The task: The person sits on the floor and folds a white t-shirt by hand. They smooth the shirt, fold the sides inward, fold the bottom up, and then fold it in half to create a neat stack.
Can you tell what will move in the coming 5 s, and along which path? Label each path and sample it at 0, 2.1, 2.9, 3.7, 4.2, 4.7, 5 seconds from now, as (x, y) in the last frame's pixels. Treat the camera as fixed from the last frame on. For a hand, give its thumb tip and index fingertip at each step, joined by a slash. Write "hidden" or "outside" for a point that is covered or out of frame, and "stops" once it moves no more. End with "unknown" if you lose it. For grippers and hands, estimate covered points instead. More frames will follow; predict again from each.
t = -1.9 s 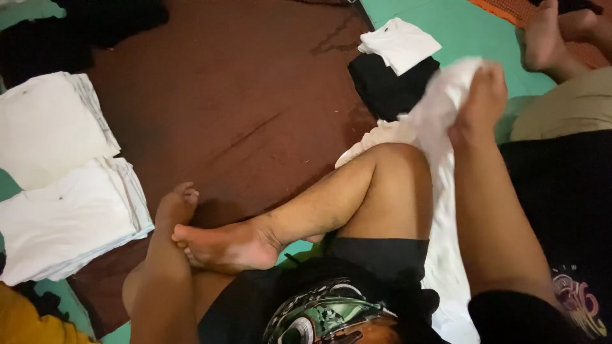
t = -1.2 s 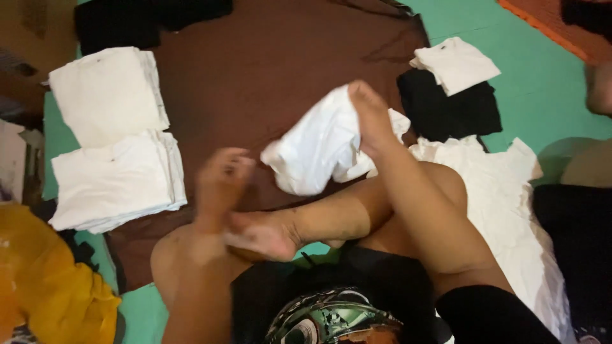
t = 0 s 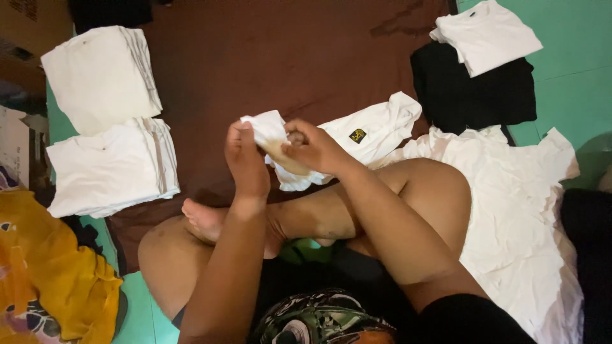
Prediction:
white t-shirt with small black and yellow patch: (335, 145) (150, 160) (291, 137) (306, 131) (318, 118) (318, 128) (322, 135)
left hand: (247, 125)/(255, 128) outside (275, 160)/(264, 130) (229, 137)/(227, 134) (262, 184)/(265, 180) (285, 190)/(277, 187) (302, 202)/(302, 192)
right hand: (283, 150)/(283, 133) (361, 96)/(347, 99) (329, 115)/(317, 98) (394, 81)/(392, 61) (392, 77)/(390, 55) (396, 73)/(385, 59) (387, 75)/(376, 65)

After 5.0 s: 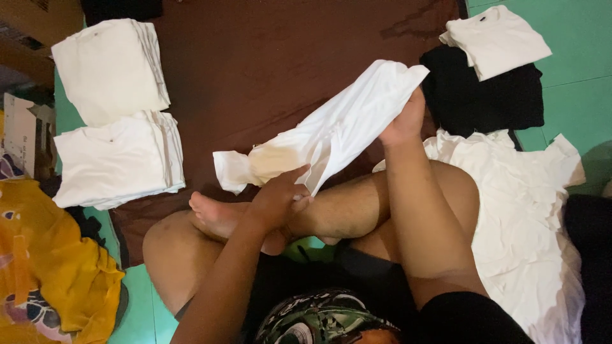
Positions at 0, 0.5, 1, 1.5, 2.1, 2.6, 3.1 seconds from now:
white t-shirt with small black and yellow patch: (330, 132) (323, 131) (288, 110) (249, 80) (264, 85) (301, 130) (303, 136)
left hand: (308, 199)/(308, 189) (328, 145)/(327, 144) (229, 59)/(225, 62) outside outside (219, 75)/(203, 71) (279, 102)/(278, 94)
right hand: (398, 74)/(388, 63) (378, 79)/(371, 77) (360, 85)/(359, 83) (337, 142)/(327, 159) (290, 153)/(289, 118) (338, 119)/(326, 110) (332, 106)/(314, 119)

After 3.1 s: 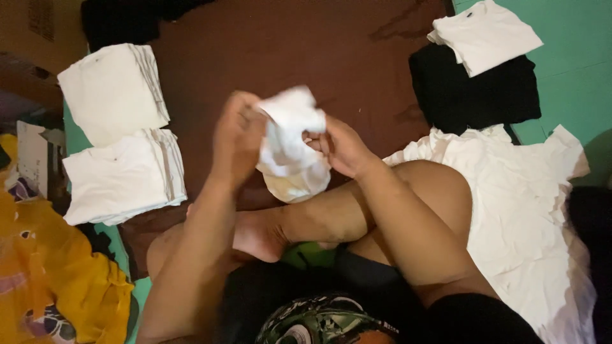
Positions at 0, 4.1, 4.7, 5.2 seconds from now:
white t-shirt with small black and yellow patch: (292, 143) (256, 234) (249, 235) (250, 227)
left hand: (263, 112)/(262, 105) (147, 307)/(169, 307) (178, 295)/(161, 327) (144, 296)/(154, 305)
right hand: (319, 112)/(303, 125) (400, 195)/(392, 178) (392, 163)/(386, 158) (394, 162)/(383, 138)

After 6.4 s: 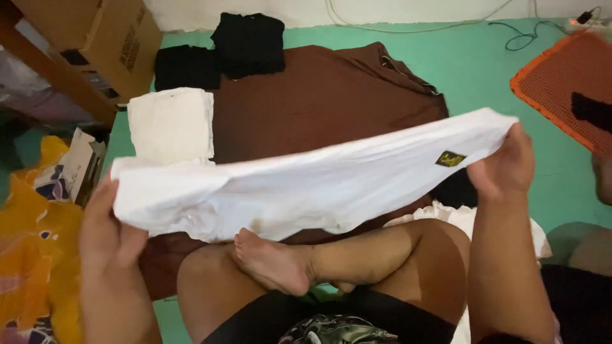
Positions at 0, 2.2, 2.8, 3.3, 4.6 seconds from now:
white t-shirt with small black and yellow patch: (311, 186) (349, 255) (359, 240) (353, 200) (315, 119)
right hand: (514, 124)/(492, 116) (453, 272)/(466, 276) (456, 249)/(475, 265) (484, 155)/(481, 162) (397, 151)/(397, 153)

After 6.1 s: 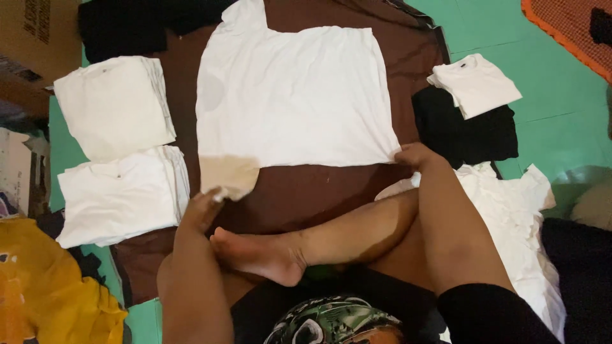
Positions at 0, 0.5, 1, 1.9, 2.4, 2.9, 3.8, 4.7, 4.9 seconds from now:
white t-shirt with small black and yellow patch: (292, 98) (290, 104) (294, 110) (293, 113) (292, 115) (292, 114) (290, 113) stops
left hand: (217, 188)/(214, 192) (206, 212)/(203, 214) (210, 226)/(207, 227) (210, 218)/(201, 223) (214, 230)/(206, 233) (240, 216)/(231, 205) (248, 228)/(242, 229) (357, 212)/(371, 196) (358, 201)/(367, 188)
right hand: (396, 160)/(394, 154) (403, 168)/(403, 171) (411, 171)/(415, 178) (405, 170)/(410, 177) (403, 180)/(409, 180) (398, 178)/(402, 183) (398, 180)/(404, 185) (377, 62)/(377, 62) (378, 49)/(374, 50)

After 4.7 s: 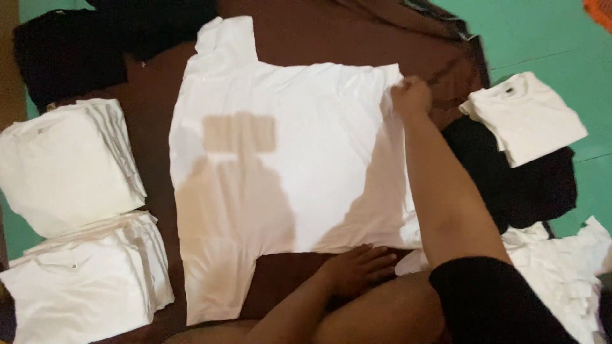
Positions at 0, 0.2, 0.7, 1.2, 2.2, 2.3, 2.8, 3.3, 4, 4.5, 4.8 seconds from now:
left hand: (377, 291)/(394, 268) (379, 282)/(390, 263) (378, 279)/(389, 260) (375, 284)/(390, 260) (376, 275)/(395, 256) (377, 275)/(395, 255) (377, 273)/(395, 256) (378, 275)/(396, 257) (377, 277)/(395, 259) (373, 285)/(388, 266) (373, 283)/(388, 264)
right hand: (400, 89)/(399, 87) (400, 70)/(395, 73) (420, 48)/(422, 54) (417, 94)/(425, 107) (416, 197)/(421, 191) (420, 197)/(424, 194) (418, 238)/(431, 240) (430, 251)/(438, 250) (435, 237)/(438, 233) (398, 96)/(402, 74) (408, 82)/(386, 66)

